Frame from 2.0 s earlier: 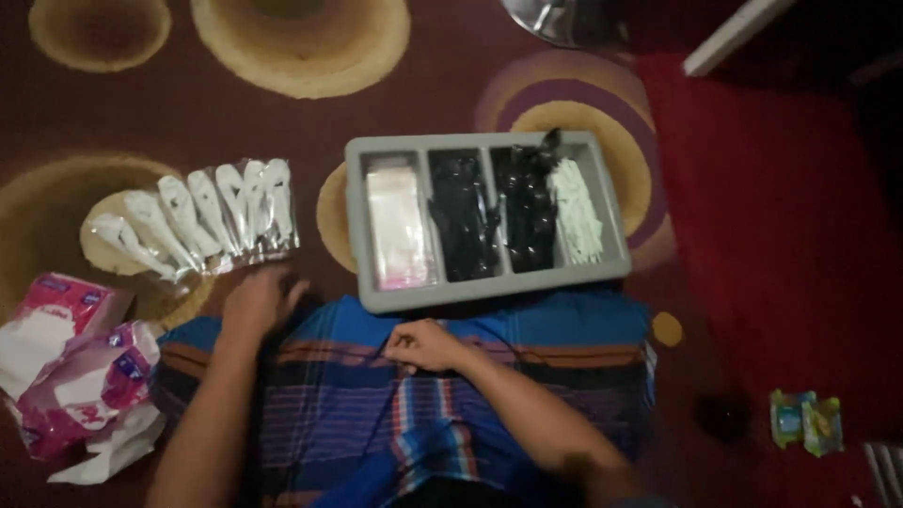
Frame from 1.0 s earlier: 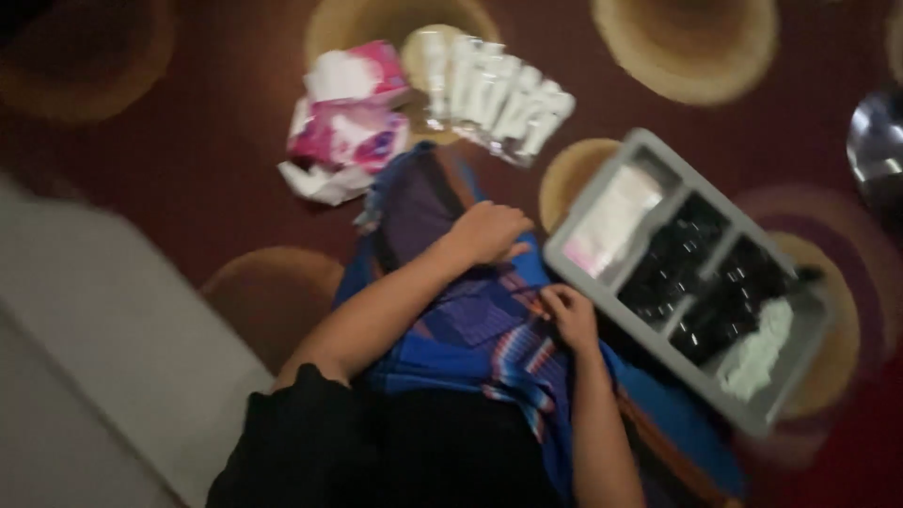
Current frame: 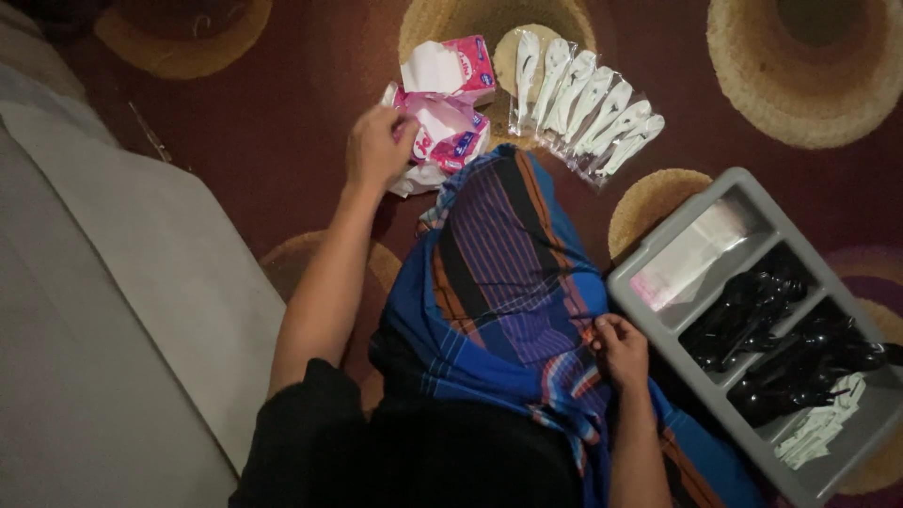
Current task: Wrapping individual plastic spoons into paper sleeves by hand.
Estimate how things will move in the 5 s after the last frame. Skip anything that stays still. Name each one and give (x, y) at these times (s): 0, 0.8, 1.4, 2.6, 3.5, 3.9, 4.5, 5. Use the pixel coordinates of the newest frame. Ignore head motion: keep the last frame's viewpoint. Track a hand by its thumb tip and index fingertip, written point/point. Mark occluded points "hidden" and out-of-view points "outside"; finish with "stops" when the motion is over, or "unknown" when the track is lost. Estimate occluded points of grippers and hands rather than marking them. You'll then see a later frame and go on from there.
white paper tissue: (432, 68) (433, 49) (641, 278) (679, 361) (654, 374) (656, 359) (639, 367) (640, 309)
left hand: (416, 127)/(407, 126) (430, 35)/(421, 10) (636, 319)/(701, 301) (714, 387)/(734, 328) (645, 397)/(636, 384) (655, 379)/(644, 367) (654, 376)/(652, 358) (644, 318)/(646, 292)
right hand: (598, 320)/(597, 320) (605, 327)/(598, 326) (630, 374)/(639, 352) (686, 371)/(685, 361) (709, 363)/(703, 365) (696, 358)/(687, 355) (698, 360)/(692, 351) (732, 394)/(742, 391)

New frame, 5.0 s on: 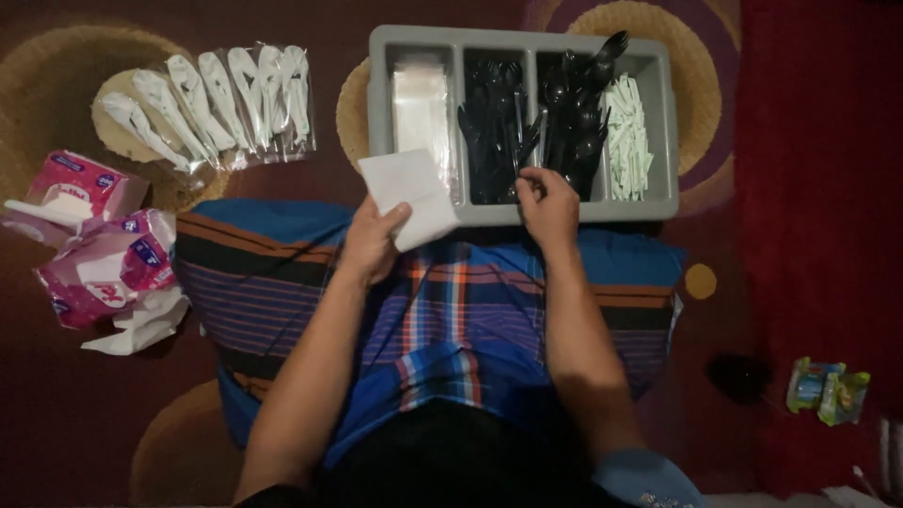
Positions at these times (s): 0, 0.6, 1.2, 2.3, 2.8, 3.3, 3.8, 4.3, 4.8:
white paper tissue: (409, 198) (421, 200) (423, 198) (438, 213) (438, 217) (437, 212) (436, 217) (457, 230) (467, 224)
black plastic spork: hidden hidden (522, 161) (459, 221) (456, 219) (454, 221) (449, 221) (462, 233) (464, 239)
left hand: (408, 206)/(395, 183) (418, 204)/(403, 179) (414, 203)/(400, 176) (440, 223)/(427, 186) (440, 217)/(424, 186) (453, 237)/(434, 186) (456, 246)/(441, 187) (463, 266)/(458, 199) (465, 268)/(454, 195)
right hand: (519, 184)/(521, 175) (479, 193)/(481, 179) (505, 191)/(521, 160) (459, 208)/(470, 198) (456, 207)/(469, 197) (453, 209)/(465, 197) (446, 214)/(456, 202) (492, 183)/(463, 194) (486, 190)/(485, 182)

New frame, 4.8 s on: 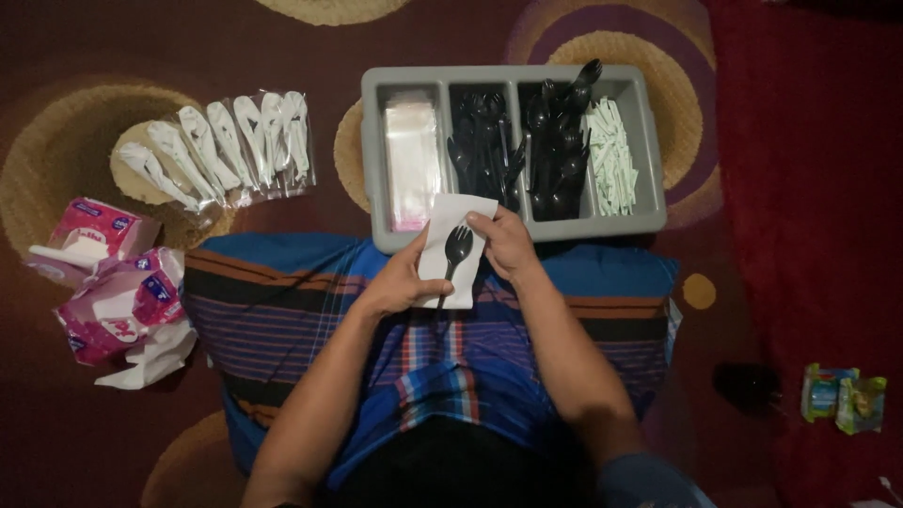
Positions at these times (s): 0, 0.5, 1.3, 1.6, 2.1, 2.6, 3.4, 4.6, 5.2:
white paper tissue: (454, 250) (445, 245) (451, 247) (450, 249) (455, 250) (440, 250) (440, 240) (438, 227) (444, 231)
black plastic spork: (451, 264) (445, 255) (451, 249) (452, 255) (454, 259) (443, 258) (440, 249) stops
left hand: (454, 291)/(440, 223) (453, 274)/(431, 210) (458, 277)/(440, 207) (453, 279)/(437, 208) (452, 282)/(440, 216) (451, 270)/(427, 208) (444, 263)/(429, 206) (433, 255)/(433, 212) (442, 260)/(439, 224)
right hand: (471, 217)/(470, 209) (457, 235)/(459, 223) (462, 217)/(474, 210) (467, 217)/(469, 208) (485, 218)/(469, 209) (453, 240)/(442, 238) (436, 247)/(436, 230) (428, 251)/(430, 224) (466, 220)/(474, 193)

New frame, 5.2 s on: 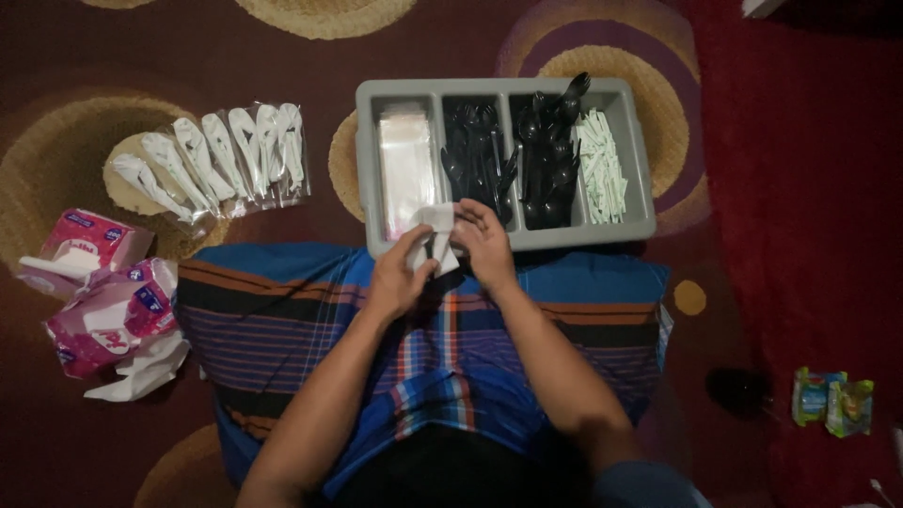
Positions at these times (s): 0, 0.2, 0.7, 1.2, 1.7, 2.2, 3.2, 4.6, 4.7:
white paper tissue: (435, 237) (448, 249) (446, 258) (440, 258) (443, 262) (437, 251) (436, 264) (416, 251) (416, 251)
left hand: (434, 266)/(430, 230) (443, 277)/(445, 241) (442, 278)/(445, 241) (437, 274)/(438, 240) (440, 280)/(440, 248) (442, 268)/(428, 230) (428, 248)/(430, 238) (412, 243)/(401, 234) (412, 241)/(401, 233)
right hand: (457, 226)/(464, 200) (462, 222)/(459, 202) (447, 232)/(454, 222) (449, 236)/(446, 225) (443, 238)/(442, 234) (444, 235)/(443, 244) (438, 238)/(436, 245) (433, 251)/(426, 244) (431, 253)/(425, 244)

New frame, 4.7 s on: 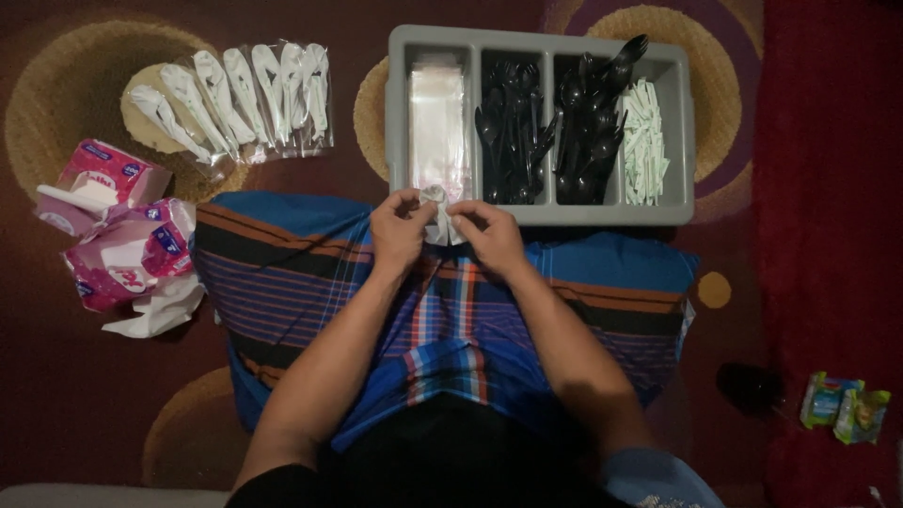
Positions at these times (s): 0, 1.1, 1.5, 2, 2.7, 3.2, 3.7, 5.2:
white paper tissue: (439, 217) (446, 229) (449, 231) (472, 200) (492, 193) (488, 192) (482, 198) (493, 190)
left hand: (435, 207)/(424, 198) (444, 219)/(436, 207) (448, 223)/(439, 208) (461, 231)/(451, 212) (451, 226)/(452, 215) (453, 222)/(449, 194) (454, 228)/(449, 197) (444, 217)/(445, 209)
right hand: (454, 221)/(449, 211) (448, 230)/(451, 219) (452, 231)/(454, 219) (477, 196)/(480, 199) (512, 177)/(514, 189) (504, 180)/(502, 188) (497, 185)/(502, 189) (511, 177)/(511, 180)

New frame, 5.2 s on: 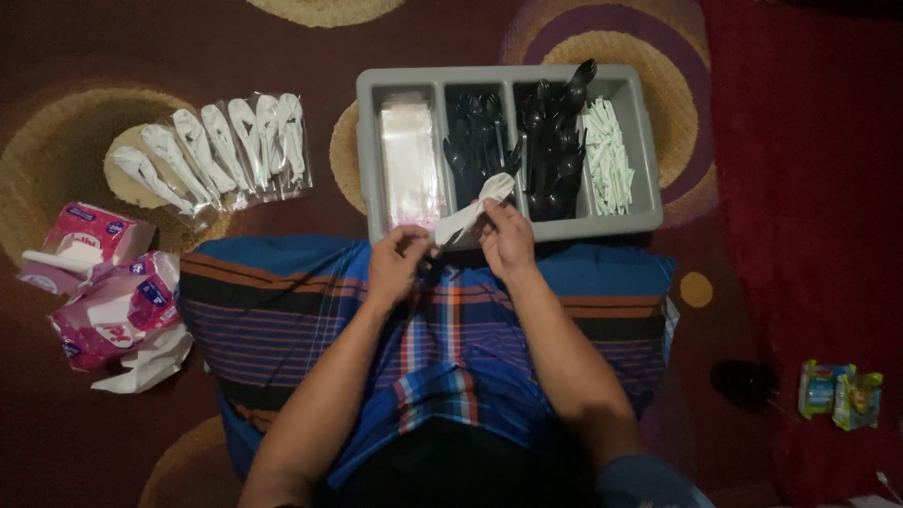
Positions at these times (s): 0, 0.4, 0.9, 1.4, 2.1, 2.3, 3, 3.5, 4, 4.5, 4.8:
white paper tissue: (470, 212) (450, 234) (463, 221) (472, 211) (473, 213) (465, 215) (458, 217) (457, 218) (465, 213) (459, 215) (451, 220)
left hand: (426, 242)/(427, 234) (443, 253)/(440, 236) (443, 253)/(441, 243) (441, 250)/(440, 241) (438, 247)/(443, 250) (444, 254)/(439, 248) (441, 253)/(448, 245) (446, 247)/(449, 246) (440, 242)/(445, 238) (439, 245)/(442, 235) (443, 246)/(436, 239)
right hand: (486, 198)/(486, 201) (447, 233)/(452, 227) (465, 211)/(469, 214) (482, 201)/(484, 202) (478, 202)/(480, 200) (468, 207)/(472, 205) (463, 210)/(464, 207) (461, 212)/(462, 205) (466, 209)/(467, 203) (459, 209)/(462, 205) (452, 214)/(455, 207)

